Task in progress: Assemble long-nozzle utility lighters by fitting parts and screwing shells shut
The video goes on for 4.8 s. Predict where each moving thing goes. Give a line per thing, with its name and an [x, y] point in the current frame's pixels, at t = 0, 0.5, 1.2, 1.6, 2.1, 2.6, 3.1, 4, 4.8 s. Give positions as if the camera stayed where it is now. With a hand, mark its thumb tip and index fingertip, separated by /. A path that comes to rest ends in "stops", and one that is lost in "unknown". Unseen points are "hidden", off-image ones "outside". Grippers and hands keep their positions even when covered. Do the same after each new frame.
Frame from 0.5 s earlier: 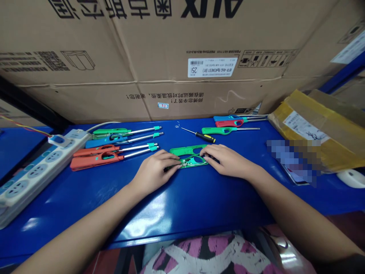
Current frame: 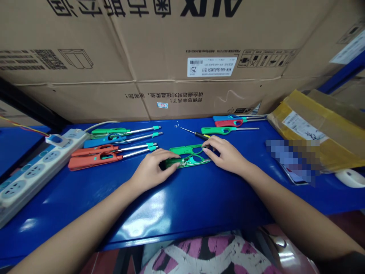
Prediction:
green lighter shell half: [186, 149] [187, 149] [187, 144] [187, 158] [187, 159] [186, 161] [186, 162] [186, 166] [185, 159]
left hand: [179, 164]/[180, 159] [169, 153]/[170, 142] [168, 149]/[169, 145] [169, 158]/[177, 158] [179, 167]/[184, 153] [178, 168]/[181, 161] [178, 169]/[180, 162] [181, 172]/[187, 166] [180, 162]/[180, 166]
right hand: [204, 150]/[202, 149] [209, 147]/[206, 145] [208, 137]/[207, 138] [199, 163]/[195, 153] [196, 164]/[192, 153] [192, 165]/[189, 155] [192, 167]/[189, 156] [193, 166]/[191, 164] [200, 160]/[194, 153]

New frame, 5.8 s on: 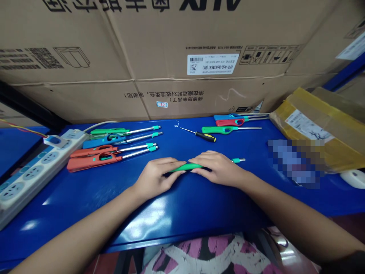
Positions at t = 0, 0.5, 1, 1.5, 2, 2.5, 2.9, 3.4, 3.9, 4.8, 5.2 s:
green long-nozzle lighter body: [189, 167] [187, 161] [190, 155] [191, 165] [186, 153] [181, 151] [184, 160] [184, 161] [184, 157] [185, 160] [191, 166]
green lighter shell half: [188, 166] [186, 159] [189, 154] [189, 165] [185, 152] [180, 150] [183, 159] [183, 160] [182, 157] [184, 159] [189, 165]
left hand: [184, 172]/[190, 166] [181, 169]/[183, 158] [177, 161]/[178, 156] [184, 157]/[188, 163] [172, 155]/[174, 151] [167, 149]/[171, 148] [182, 159]/[182, 160] [182, 161]/[181, 162] [178, 160]/[181, 156] [179, 166]/[181, 155] [183, 171]/[189, 162]
right hand: [194, 172]/[188, 167] [204, 159]/[201, 158] [204, 156]/[199, 151] [193, 168]/[187, 159] [207, 157]/[200, 144] [213, 152]/[213, 149] [203, 163]/[201, 158] [206, 162]/[201, 161] [206, 157]/[202, 155] [204, 158]/[201, 156] [208, 140]/[206, 135]

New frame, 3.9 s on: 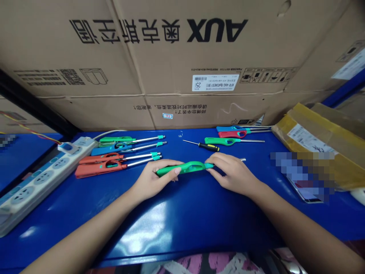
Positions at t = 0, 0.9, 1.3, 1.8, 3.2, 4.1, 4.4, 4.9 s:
green long-nozzle lighter body: [187, 167] [188, 170] [193, 177] [193, 181] [207, 183] stops
green lighter shell half: [185, 167] [187, 169] [192, 176] [191, 181] [205, 183] stops
black and yellow screwdriver: [205, 146] [205, 146] [206, 146] [208, 146] [212, 143] [209, 152] [207, 152] [205, 156]
tiny metal screw: hidden hidden hidden hidden [191, 150] [180, 168] stops
left hand: [181, 170]/[184, 166] [182, 176]/[184, 165] [186, 181]/[192, 173] [184, 185]/[186, 178] [195, 196]/[195, 181] [183, 172]/[183, 169] stops
right hand: [208, 169]/[205, 166] [207, 169]/[203, 167] [211, 151]/[209, 146] [209, 151]/[208, 145] [214, 141]/[217, 140] [218, 140]/[214, 145] [217, 141]/[214, 145] [215, 149]/[209, 144]

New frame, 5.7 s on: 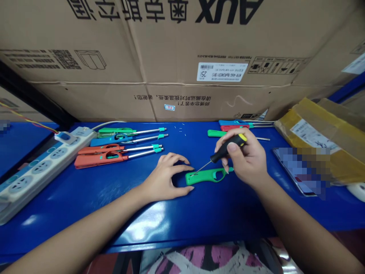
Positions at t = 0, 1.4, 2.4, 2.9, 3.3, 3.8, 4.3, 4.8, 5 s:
black and yellow screwdriver: [220, 155] [212, 160] [218, 154] [217, 156] [214, 157] [212, 157] [212, 156] [213, 156] [218, 155]
left hand: [193, 188]/[195, 171] [193, 186]/[195, 175] [192, 176]/[191, 176] [191, 176]/[190, 177] [188, 173]/[188, 176] [186, 171]/[186, 175] [188, 171]/[187, 174] [192, 179]/[194, 171] [194, 187]/[196, 167]
right hand: [227, 143]/[227, 140] [209, 162]/[211, 154] [225, 145]/[225, 143] [222, 151]/[222, 147] [216, 157]/[219, 150] [215, 158]/[214, 150] [215, 157]/[214, 147] [215, 157]/[215, 146] [216, 156]/[219, 144]

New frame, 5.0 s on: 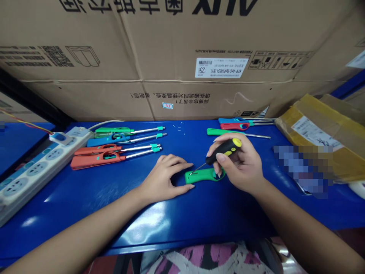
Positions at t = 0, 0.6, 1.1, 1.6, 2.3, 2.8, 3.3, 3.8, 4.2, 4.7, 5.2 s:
black and yellow screwdriver: [217, 155] [210, 160] [209, 160] [208, 160] [208, 159] [209, 163] [206, 164] [203, 165] [204, 165] [201, 166] [204, 165]
tiny metal screw: [190, 174] [189, 177] [189, 176] [189, 176] [189, 178] [190, 179] [192, 181] [193, 182] stops
left hand: [193, 187]/[195, 166] [192, 185]/[194, 173] [192, 185]/[194, 172] [191, 185]/[194, 173] [192, 187]/[194, 174] [194, 186]/[194, 174] [197, 190]/[196, 176] stops
right hand: [215, 156]/[218, 143] [207, 166]/[207, 149] [205, 167]/[205, 150] [203, 167]/[204, 149] [212, 163]/[203, 137] [203, 168]/[207, 148] [210, 167]/[200, 151] [204, 170]/[198, 151] [201, 172]/[202, 154] [200, 179]/[189, 155] [206, 169]/[192, 150]

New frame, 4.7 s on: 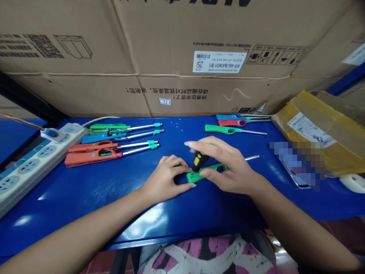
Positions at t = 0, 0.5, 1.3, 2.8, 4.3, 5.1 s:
right hand: [198, 174]/[187, 150] [204, 164]/[190, 144] [196, 175]/[189, 150] [203, 171]/[188, 153] [209, 166]/[193, 148] [204, 164]/[192, 150]

